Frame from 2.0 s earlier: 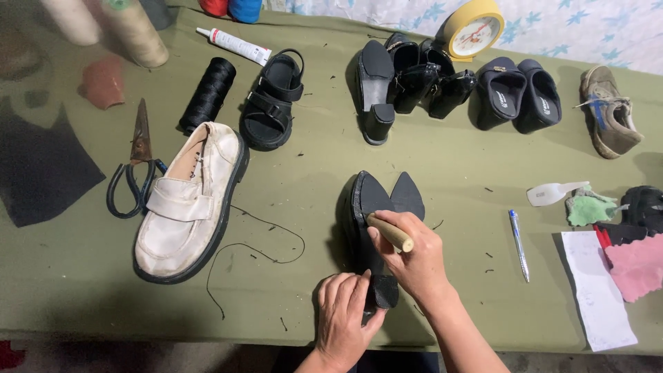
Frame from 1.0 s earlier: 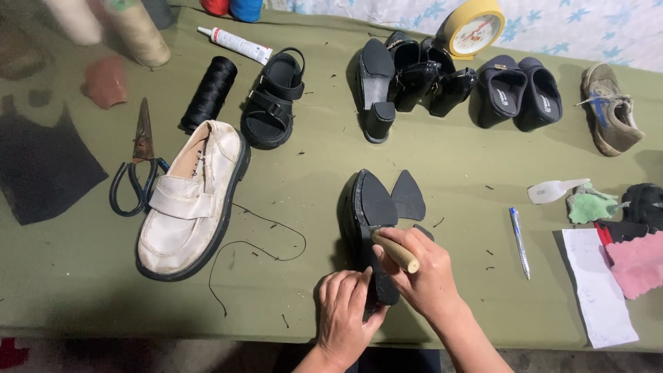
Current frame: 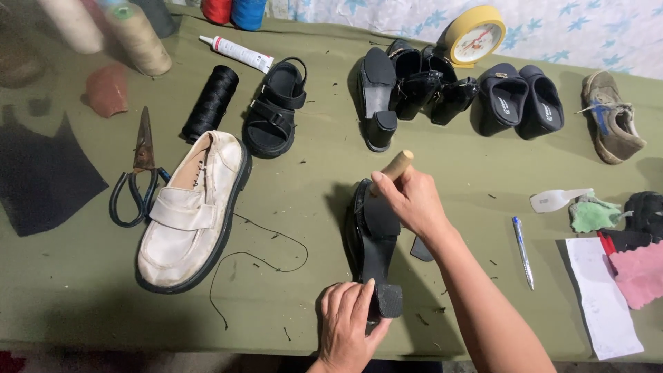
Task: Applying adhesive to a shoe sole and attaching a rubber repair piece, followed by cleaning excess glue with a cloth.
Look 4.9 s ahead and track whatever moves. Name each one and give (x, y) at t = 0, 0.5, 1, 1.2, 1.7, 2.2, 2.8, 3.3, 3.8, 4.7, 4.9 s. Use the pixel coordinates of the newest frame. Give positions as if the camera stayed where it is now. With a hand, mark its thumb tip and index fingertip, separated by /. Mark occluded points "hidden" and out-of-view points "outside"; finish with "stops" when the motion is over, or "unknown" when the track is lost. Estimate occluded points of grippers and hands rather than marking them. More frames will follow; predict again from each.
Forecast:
black pointed block-heel shoe: (374, 249) (373, 247) (375, 246) (375, 245) (372, 243) (368, 240) stops
wooden-handled awl: (390, 172) (385, 152) (398, 139) (406, 139) (418, 144) (443, 177) (402, 244) (434, 215) (430, 182) (440, 200) (446, 204)
pointed black rubber sole piece: (380, 214) (379, 210) (380, 208) (381, 209) (375, 205) (369, 203) stops
left hand: (388, 309)/(370, 281) (386, 308)/(370, 280) (385, 306)/(371, 279) (384, 307)/(370, 280) (383, 303)/(360, 273) (381, 305)/(356, 271) (383, 304)/(356, 273) (380, 304)/(355, 272) stops
right hand: (377, 174)/(387, 191) (377, 147)/(380, 165) (391, 134)/(393, 149) (396, 134)/(400, 149) (408, 140)/(410, 155) (447, 168)/(434, 186) (392, 242)/(399, 225) (432, 219)/(424, 210) (431, 181)/(420, 178) (439, 197)/(428, 194) (447, 201)/(433, 202)

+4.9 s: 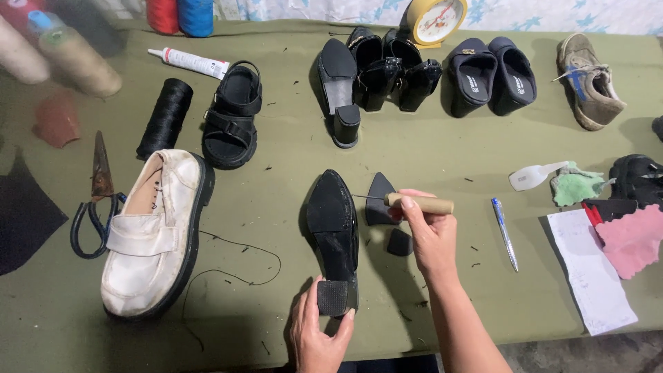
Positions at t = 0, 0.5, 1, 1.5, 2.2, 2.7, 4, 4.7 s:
black pointed block-heel shoe: (334, 241) (333, 244) (331, 243) (331, 242) (333, 245) (338, 246) (352, 251) (352, 251)
wooden-handled awl: (404, 202) (423, 224) (401, 230) (399, 246) (389, 278) (402, 277) (453, 216) (443, 210)
pointed black rubber sole piece: (327, 204) (329, 205) (327, 205) (327, 204) (328, 206) (335, 207) (339, 210) (347, 201)
left hand: (348, 308)/(318, 279) (348, 309)/(318, 281) (349, 309)/(318, 278) (349, 308)/(318, 279) (352, 309)/(320, 278) (357, 310)/(328, 280) (358, 314)/(323, 274) (344, 227)/(344, 214)
right hand: (404, 200)/(391, 201) (413, 219)/(416, 224) (392, 227)/(387, 224) (387, 243)/(388, 234) (379, 275)/(387, 265) (393, 276)/(399, 274) (438, 224)/(438, 221) (440, 233)/(430, 215)

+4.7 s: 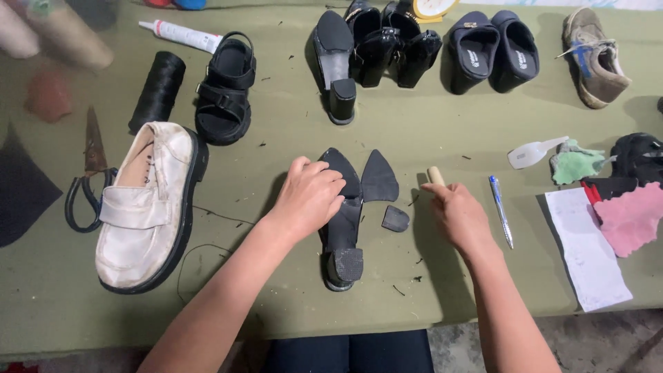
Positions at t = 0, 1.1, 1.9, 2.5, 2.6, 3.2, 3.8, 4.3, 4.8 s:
wooden-handled awl: (438, 184) (480, 205) stops
pointed black rubber sole piece: (341, 174) (302, 149) (286, 174) stops
small translucent glue bottle: (530, 154) (530, 154) (527, 156) (407, 302) (402, 305) (406, 258) (373, 187) (364, 173) (361, 166)
small translucent glue cap: (559, 140) (559, 140) (564, 139) (407, 258) (400, 262) (359, 218) (270, 251) (284, 258) (292, 243)
left hand: (338, 201)/(338, 188) (298, 155)/(301, 147) (323, 195)/(322, 173) (407, 273)/(431, 255) (403, 276)/(426, 265) (364, 231)/(375, 217) (273, 253)/(267, 240) (284, 260)/(285, 251) (293, 245)/(294, 237)
right hand: (435, 207)/(426, 190) (527, 167)/(555, 162) (516, 164)/(533, 158) (410, 317)/(408, 305) (410, 321)/(405, 308) (405, 279)/(396, 253) (376, 196)/(373, 175) (371, 180)/(361, 163) (369, 173)/(357, 154)

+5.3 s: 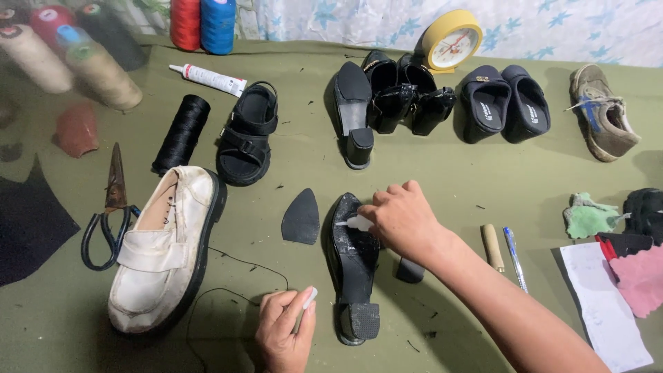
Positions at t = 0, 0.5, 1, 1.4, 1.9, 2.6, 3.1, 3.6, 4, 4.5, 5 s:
small translucent glue bottle: (362, 222) (376, 201) (380, 237) (371, 226) (393, 225) (389, 228) (385, 242) (388, 241) (394, 248) (388, 271) (381, 267)
small translucent glue cap: (310, 298) (310, 300) (310, 303) (316, 309) (321, 310) (321, 313) (328, 320) (328, 286) (340, 246) (337, 246) (344, 251)
left hand: (309, 298)/(310, 290) (311, 300)/(310, 292) (313, 303)/(312, 296) (316, 308)/(317, 302) (319, 309)/(322, 301) (320, 313)/(323, 306) (328, 319)/(330, 311) (324, 294)/(327, 274) (338, 253)/(339, 238) (334, 250)/(337, 234) (345, 257)/(348, 246)
right hand: (372, 226)/(361, 211) (382, 211)/(373, 189) (390, 241)/(382, 224) (385, 234)/(376, 214) (403, 234)/(396, 218) (399, 232)/(391, 219) (396, 249)/(390, 230) (398, 250)/(391, 231) (395, 258)/(391, 237) (380, 283)/(379, 256) (380, 278)/(381, 255)

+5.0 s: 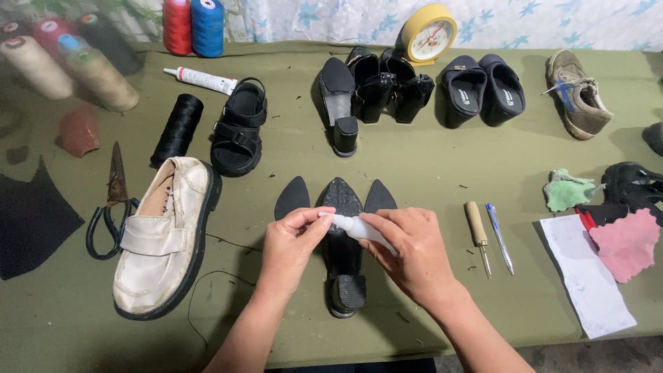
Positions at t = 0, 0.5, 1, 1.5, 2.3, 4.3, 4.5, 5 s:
small translucent glue bottle: (364, 230) (362, 233) (383, 196) (453, 156) (468, 154) stops
small translucent glue cap: (329, 218) (333, 219) (374, 177) (467, 141) (483, 138) stops
left hand: (330, 222)/(333, 213) (337, 220)/(335, 216) (365, 201)/(363, 185) (341, 219)/(345, 202) (308, 253)/(314, 237) (342, 303)/(326, 278) (356, 317)/(329, 277) (300, 235)/(284, 206)
right hand: (364, 241)/(363, 219) (361, 243)/(364, 220) (382, 210)/(387, 185) (447, 161)/(459, 152) (466, 157)/(478, 151) (514, 326)/(524, 286) (401, 247)/(400, 222) (379, 208)/(378, 204)

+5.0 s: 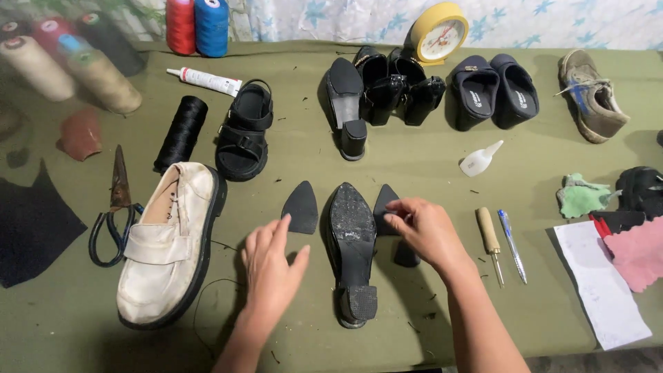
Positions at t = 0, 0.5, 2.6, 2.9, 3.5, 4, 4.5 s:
left hand: (306, 247)/(290, 216) (315, 233)/(288, 198) (301, 255)/(294, 223) (298, 244)/(289, 213) (313, 264)/(293, 227) (356, 317)/(340, 279) (364, 318)/(346, 289)
right hand: (388, 219)/(386, 215) (375, 228)/(369, 207) unknown

